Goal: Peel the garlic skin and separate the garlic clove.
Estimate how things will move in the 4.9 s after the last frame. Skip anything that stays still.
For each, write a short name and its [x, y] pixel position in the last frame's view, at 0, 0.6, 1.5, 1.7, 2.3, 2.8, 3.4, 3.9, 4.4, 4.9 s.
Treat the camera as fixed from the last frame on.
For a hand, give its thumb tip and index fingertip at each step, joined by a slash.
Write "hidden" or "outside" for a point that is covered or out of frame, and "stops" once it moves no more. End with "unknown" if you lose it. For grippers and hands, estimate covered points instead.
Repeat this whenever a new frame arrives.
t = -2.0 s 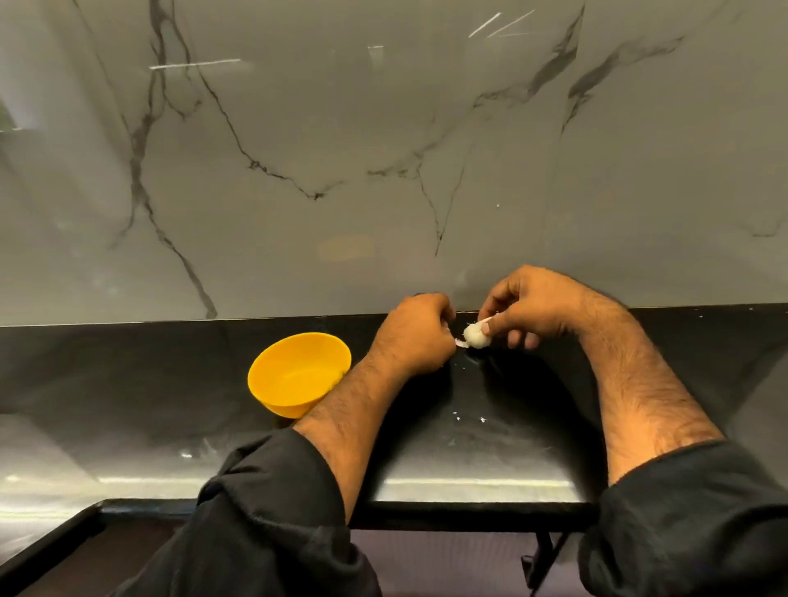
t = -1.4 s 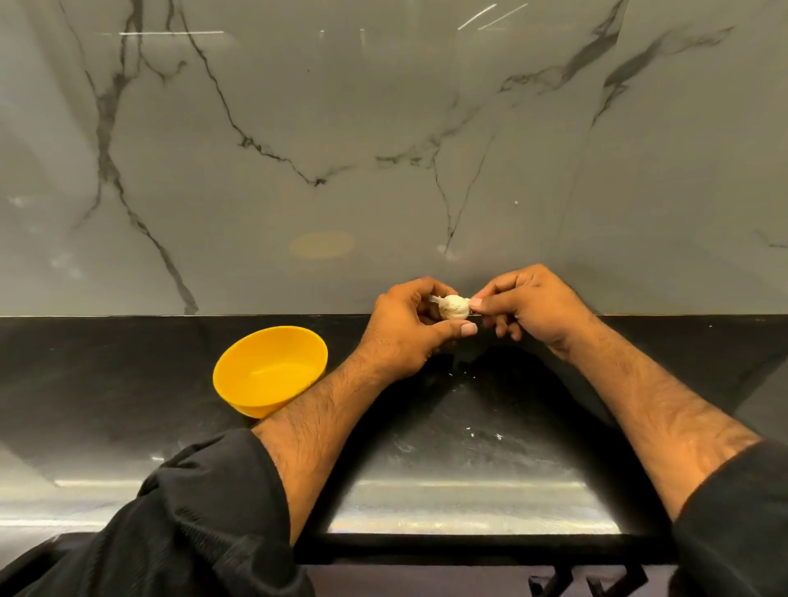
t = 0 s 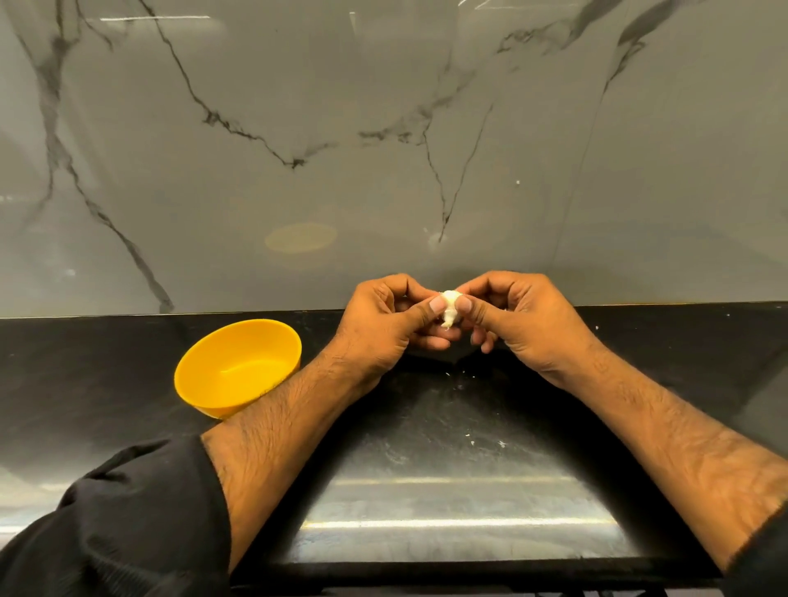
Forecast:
white garlic bulb: [451, 305] [456, 305] [480, 304] [474, 300] [463, 314] [476, 297] [462, 314] [468, 298] [463, 309] [468, 309]
left hand: [441, 305]/[437, 307] [445, 313]/[438, 302] [430, 297]/[430, 305] [421, 289]/[422, 299] [415, 288]/[416, 299] [416, 292]/[417, 303] [418, 292]/[419, 302] [410, 284]/[415, 292] [412, 284]/[415, 292] [415, 289]/[418, 297]
right hand: [459, 303]/[454, 302] [470, 288]/[454, 295] [474, 280]/[468, 307] [471, 303]/[457, 288] [464, 301]/[447, 308] [473, 283]/[453, 278] [457, 283]/[468, 324] [451, 300]/[452, 306] [458, 304]/[445, 299] [461, 306]/[450, 304]

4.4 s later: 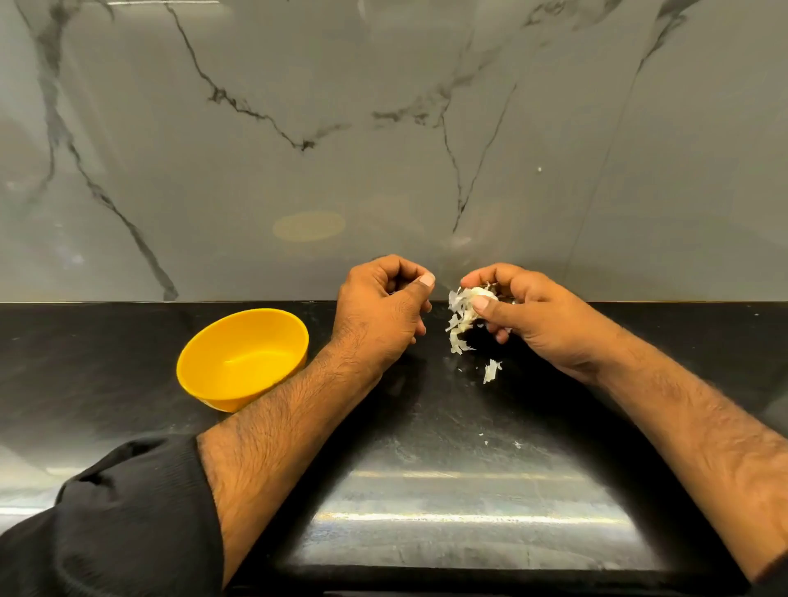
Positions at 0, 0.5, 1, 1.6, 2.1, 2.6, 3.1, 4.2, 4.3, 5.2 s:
white garlic bulb: [478, 302] [482, 302] [495, 308] [475, 303] [470, 302] [475, 297] [467, 303] [460, 313] stops
left hand: [424, 275]/[427, 284] [427, 281]/[430, 289] [424, 275]/[425, 284] [459, 296]/[447, 295] [451, 308]/[445, 303] [434, 295]/[435, 279] [451, 298]/[451, 304] [450, 312]/[452, 305] [440, 304]/[447, 305] [446, 310]/[441, 306]
right hand: [472, 297]/[459, 291] [476, 298]/[464, 296] [461, 297]/[464, 306] [475, 317]/[471, 290] [493, 298]/[478, 281] [483, 302]/[477, 287] [476, 306]/[473, 289] [470, 314]/[468, 302] [468, 316]/[467, 304] [463, 309]/[467, 301]

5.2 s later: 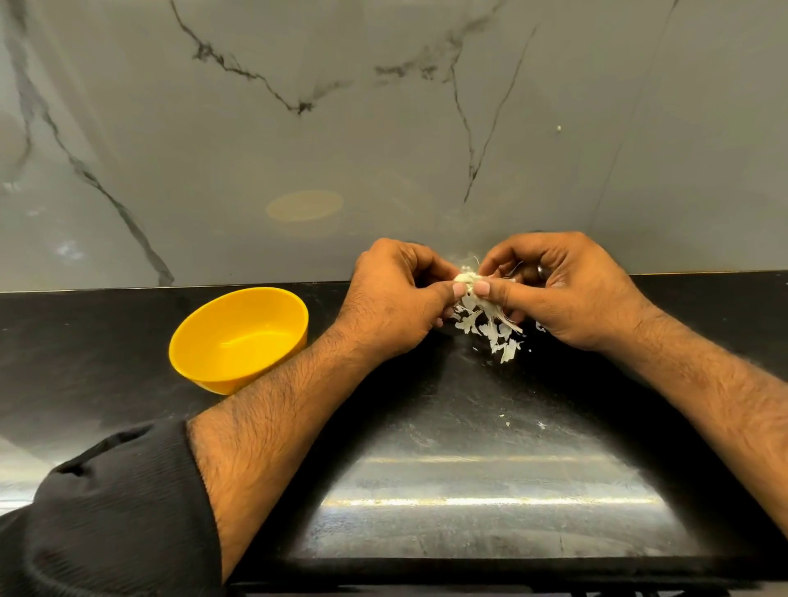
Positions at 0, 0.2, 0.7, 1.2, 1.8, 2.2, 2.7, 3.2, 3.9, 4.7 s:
white garlic bulb: [469, 287] [473, 289] [477, 275] [477, 271] [475, 275] [475, 265] [473, 268] [470, 267] [477, 272] [477, 273]
left hand: [458, 286]/[453, 282] [458, 303]/[440, 277] [474, 277]/[459, 274] [453, 276]/[437, 261] [463, 276]/[465, 272] [449, 269]/[452, 255] [468, 268]/[460, 285] [456, 266]/[456, 264] [472, 276]/[465, 275] [464, 275]/[470, 279]
right hand: [478, 284]/[481, 275] [479, 292]/[478, 259] [485, 294]/[483, 263] [489, 280]/[489, 252] [479, 288]/[485, 270] [490, 271]/[495, 257] [482, 280]/[489, 265] [491, 271]/[485, 258] [490, 268]/[480, 263] [490, 269]/[477, 267]

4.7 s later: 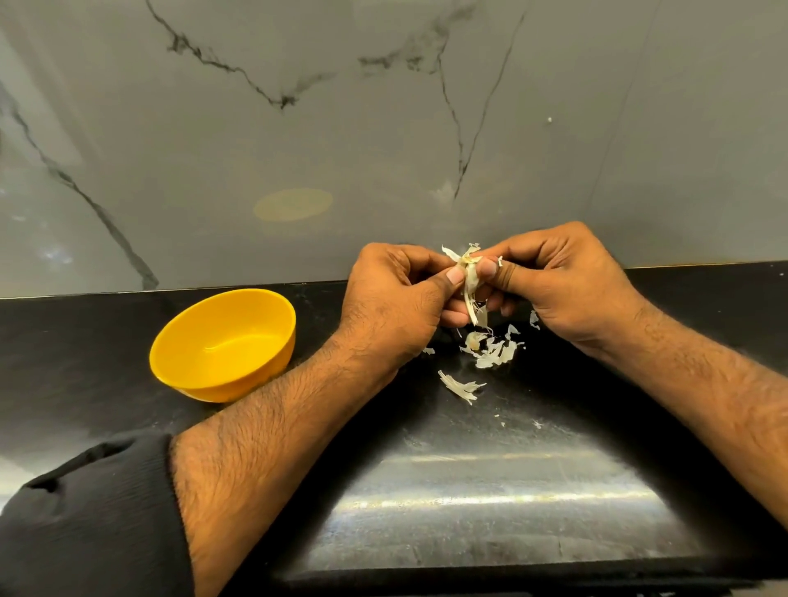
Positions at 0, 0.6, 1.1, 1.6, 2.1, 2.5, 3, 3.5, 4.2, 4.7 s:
white garlic bulb: [469, 270] [465, 264] [473, 275] [466, 268] [467, 264] [471, 272] [457, 257] [468, 266] [458, 250] [448, 244]
left hand: [456, 272]/[462, 276] [445, 267]/[451, 265] [456, 281]/[460, 277] [449, 276]/[453, 273] [457, 275]/[458, 270] [462, 282]/[466, 280] [444, 267]/[448, 267] [474, 277]/[464, 275] [446, 265]/[452, 254] [449, 254]/[448, 251]
right hand: [481, 266]/[469, 264] [485, 263]/[471, 258] [484, 269]/[477, 281] [475, 268]/[469, 265] [478, 267]/[472, 270] [487, 270]/[473, 264] [496, 256]/[483, 253] [476, 271]/[475, 264] [489, 258]/[481, 249] [500, 247]/[487, 254]

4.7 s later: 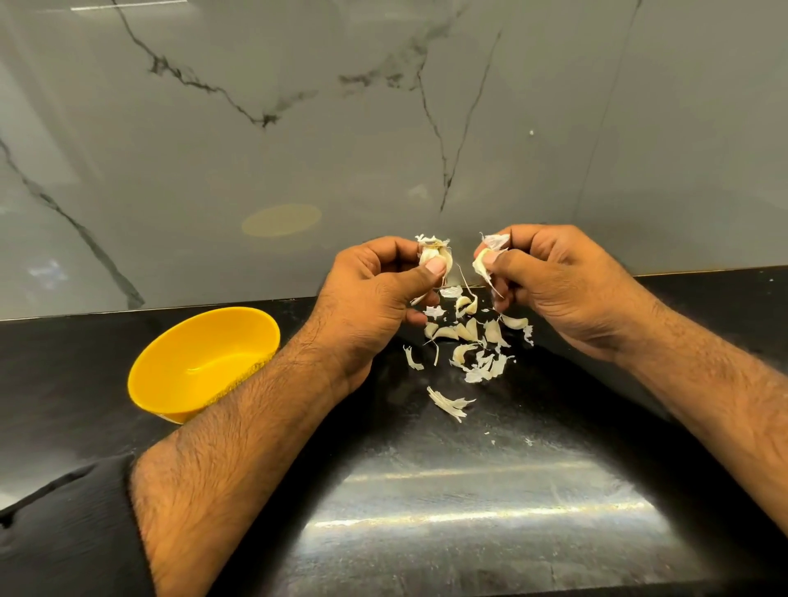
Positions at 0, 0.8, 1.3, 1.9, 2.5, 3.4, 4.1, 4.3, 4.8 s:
white garlic bulb: [435, 257] [437, 259] [436, 266] [425, 260] [449, 275] [447, 281] [450, 287] [452, 290] [450, 282]
left hand: [435, 267]/[435, 265] [437, 268]/[435, 266] [437, 272]/[435, 272] [423, 271]/[421, 270] [447, 290]/[442, 281] [453, 298]/[442, 297] [452, 306]/[436, 299] [456, 306]/[441, 304] [440, 295]/[442, 289]
right hand: [487, 260]/[475, 267] [476, 284]/[467, 274] [476, 276]/[475, 285] [474, 305]/[457, 289] [466, 277]/[460, 270] [457, 282]/[454, 284] [458, 283]/[450, 289] [450, 282]/[449, 301] [471, 269]/[457, 281]

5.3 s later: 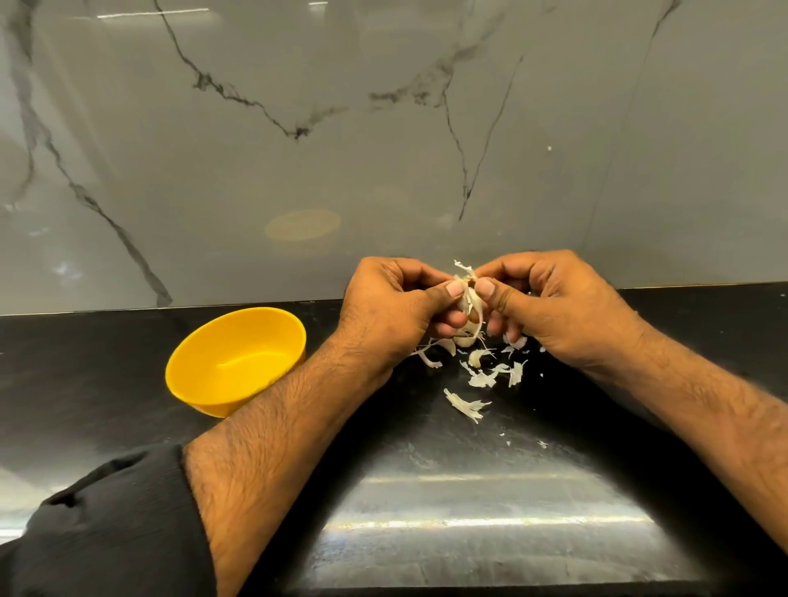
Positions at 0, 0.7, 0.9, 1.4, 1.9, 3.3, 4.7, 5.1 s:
white garlic bulb: [469, 292] [489, 289] [481, 285] [469, 291] [499, 262] [481, 278] [466, 276] [481, 283]
left hand: [453, 291]/[455, 293] [460, 264]/[448, 292] [466, 278]/[460, 283] [447, 300]/[449, 274] [453, 280]/[449, 270] [467, 293]/[462, 295] [447, 275]/[449, 266] [441, 265]/[442, 247]
right hand: [477, 285]/[467, 291] [486, 267]/[494, 305] [492, 277]/[483, 284] [472, 293]/[469, 286] [506, 265]/[488, 249] [494, 281]/[500, 229] [492, 287]/[478, 288] [492, 307]/[491, 305]

